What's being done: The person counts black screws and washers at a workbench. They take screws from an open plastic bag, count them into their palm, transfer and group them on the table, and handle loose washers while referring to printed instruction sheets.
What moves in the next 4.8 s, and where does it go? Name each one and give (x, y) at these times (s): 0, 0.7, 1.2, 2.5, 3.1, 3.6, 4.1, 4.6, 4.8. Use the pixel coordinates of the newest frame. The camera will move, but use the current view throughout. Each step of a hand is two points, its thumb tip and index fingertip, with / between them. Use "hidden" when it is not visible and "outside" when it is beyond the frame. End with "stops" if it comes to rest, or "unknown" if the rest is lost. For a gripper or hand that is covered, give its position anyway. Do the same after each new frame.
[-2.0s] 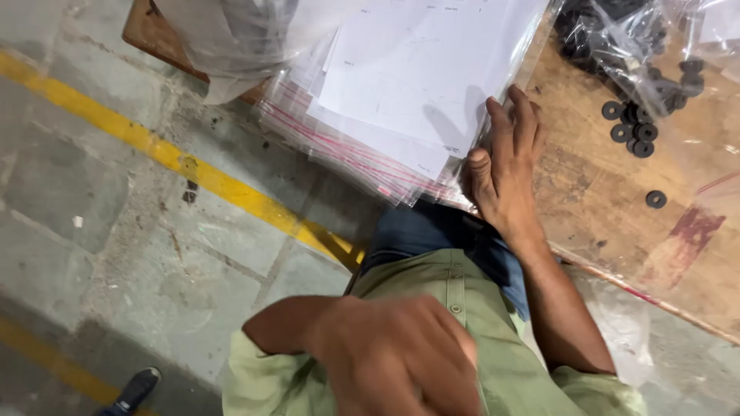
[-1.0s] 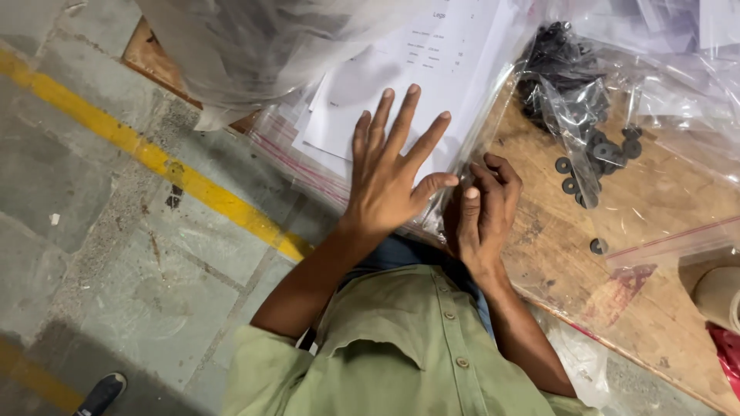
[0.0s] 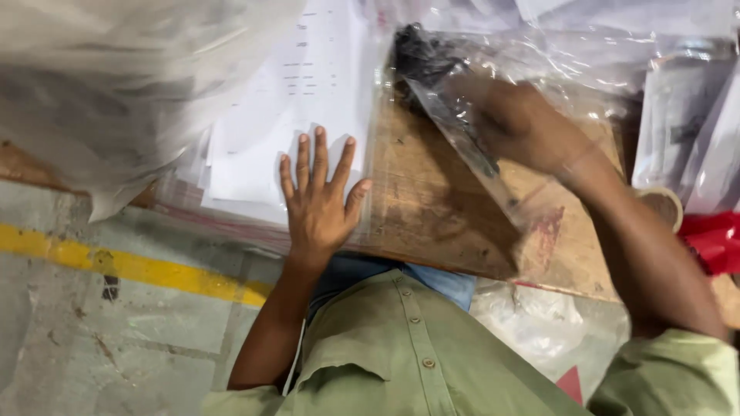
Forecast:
clear zip bag of screws: (497, 116) (523, 79) (526, 71) (500, 106) (495, 110) (499, 145) stops
handful of black screws: hidden hidden (461, 43) (538, 82) (528, 75) (530, 273) (449, 188) stops
left hand: (366, 181)/(347, 139) (369, 189)/(351, 147) (371, 188)/(353, 145) (369, 182)/(352, 141) (366, 188)/(350, 148) (405, 217)/(394, 178) (415, 240)/(415, 214) (422, 243)/(423, 220) (410, 234)/(423, 216)
right hand: (484, 117)/(454, 90) (427, 66)/(444, 24) (438, 52)/(446, 52) (534, 49)/(535, 72) (521, 50)/(525, 73) (532, 240)/(528, 253) (423, 201)/(428, 185) (490, 207)/(490, 188) (460, 227)/(466, 214)

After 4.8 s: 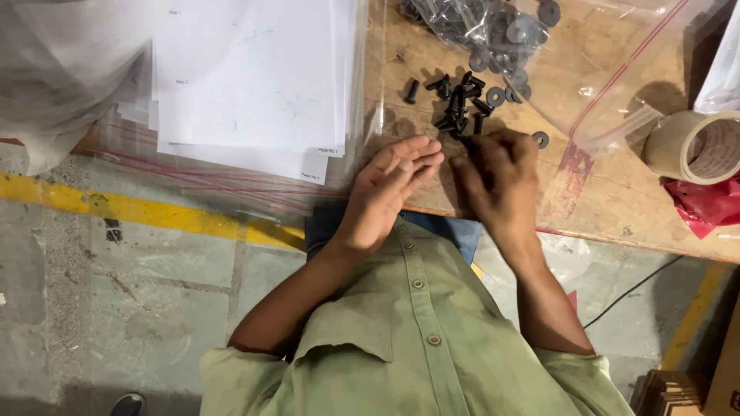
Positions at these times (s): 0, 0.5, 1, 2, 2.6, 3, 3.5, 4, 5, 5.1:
handful of black screws: (460, 102) (460, 102) (460, 102) (460, 102) (418, 185) (416, 186) (422, 187) (413, 188) stops
left hand: (408, 168)/(425, 143) (389, 156)/(440, 156) (381, 156)/(438, 153) (382, 158)/(438, 154) (372, 162)/(430, 154) (368, 163)/(426, 154) (373, 163)/(430, 154) (366, 166)/(420, 155) stops
right hand: (471, 154)/(481, 136) (470, 148)/(479, 130) (477, 132)/(478, 105) (472, 160)/(476, 144) (450, 147)/(466, 113) (468, 147)/(478, 138) (455, 173)/(458, 159) (439, 142)/(453, 114) (479, 137)/(479, 123) (481, 142)/(480, 129)

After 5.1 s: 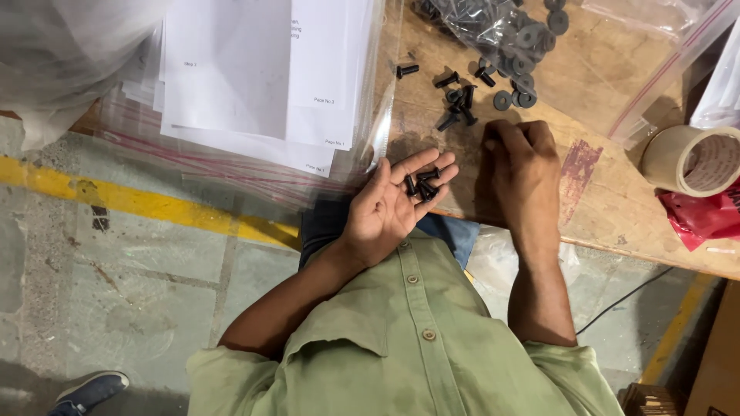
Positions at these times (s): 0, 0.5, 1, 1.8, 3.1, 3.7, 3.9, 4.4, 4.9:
handful of black screws: (422, 184) (424, 187) (425, 185) (423, 189) (437, 190) (434, 188) (436, 186) (438, 185) (417, 185)
right hand: (493, 140)/(493, 127) (513, 133)/(515, 126) (500, 123)/(497, 115) (465, 136)/(456, 125) (580, 160)/(506, 140) (563, 162)/(483, 142) (556, 161)/(480, 139) (543, 193)/(480, 161) (490, 121)/(496, 95)

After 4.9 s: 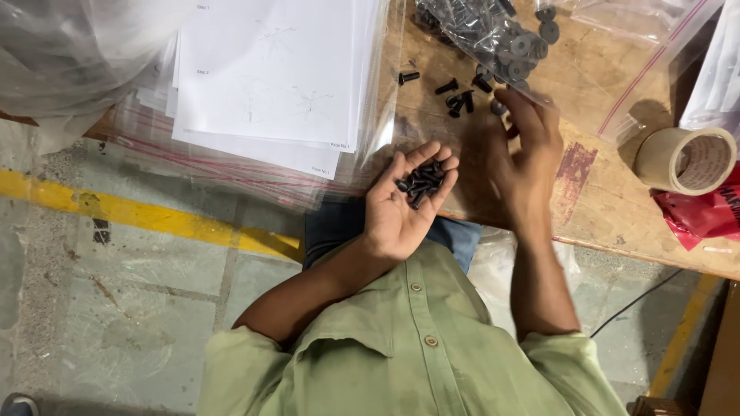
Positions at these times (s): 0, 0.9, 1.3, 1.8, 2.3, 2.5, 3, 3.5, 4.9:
handful of black screws: (422, 181) (422, 184) (426, 184) (425, 183) (424, 186) (425, 186) (426, 183) (440, 172) (440, 167)
left hand: (395, 153)/(433, 148) (396, 156)/(437, 152) (402, 155)/(443, 154) (398, 155)/(441, 152) (398, 158)/(441, 155) (400, 158)/(444, 155) (399, 156)/(442, 148) (419, 146)/(457, 125) (418, 141)/(452, 122)
right hand: (493, 119)/(499, 93) (489, 123)/(489, 118) (574, 137)/(557, 134) (558, 129)/(525, 130) (481, 113)/(481, 114) (543, 124)/(519, 118) (584, 136)/(516, 114) (587, 152)/(519, 122) (548, 162)/(490, 139)

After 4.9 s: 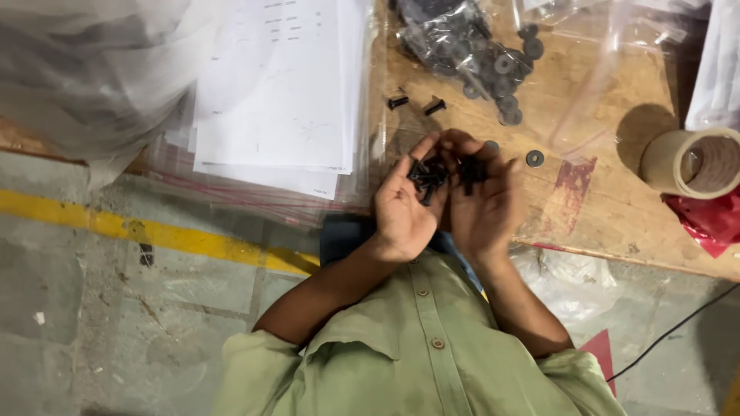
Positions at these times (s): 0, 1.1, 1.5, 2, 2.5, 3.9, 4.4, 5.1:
clear zip bag of screws: (497, 58) (497, 58) (492, 14) (500, 13) (520, 9) (535, 16) (500, 35) (502, 39)
handful of black screws: (427, 178) (412, 199) (412, 205) (415, 199) (416, 203) (413, 206) (418, 206) (418, 197)
left hand: (403, 156)/(434, 135) (402, 160)/(414, 181) (401, 161)/(415, 183) (405, 159)/(419, 181) (407, 162)/(421, 185) (404, 170)/(416, 190) (410, 168)/(423, 189) (401, 163)/(420, 180)
right hand: (521, 164)/(466, 147) (513, 196)/(507, 169) (508, 22)/outside (599, 42)/(581, 12) (640, 16)/(615, 1) (455, 4)/outside outside (447, 131)/(451, 104)

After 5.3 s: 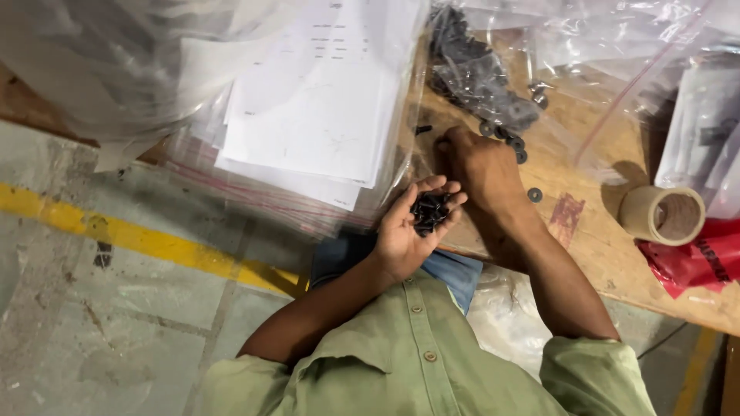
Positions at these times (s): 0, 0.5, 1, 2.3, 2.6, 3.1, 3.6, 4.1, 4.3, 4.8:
handful of black screws: (429, 213) (428, 207) (431, 207) (473, 190) (480, 191) (464, 186) (462, 186) (464, 192) stops
left hand: (410, 185)/(437, 182) (410, 185)/(442, 173) (412, 185)/(443, 170) (449, 148)/(463, 177) (457, 151)/(468, 183) (448, 149)/(459, 173) (452, 153)/(463, 171) (464, 165)/(474, 174) (470, 164)/(477, 179) (471, 162)/(478, 176)
right hand: (442, 146)/(452, 139) (429, 129)/(436, 123) (532, 164)/(495, 154) (507, 183)/(481, 170) (511, 178)/(489, 165) (495, 179)/(471, 162) (483, 177)/(468, 171) (479, 180)/(458, 168) (482, 179)/(456, 164) (475, 178)/(455, 167)

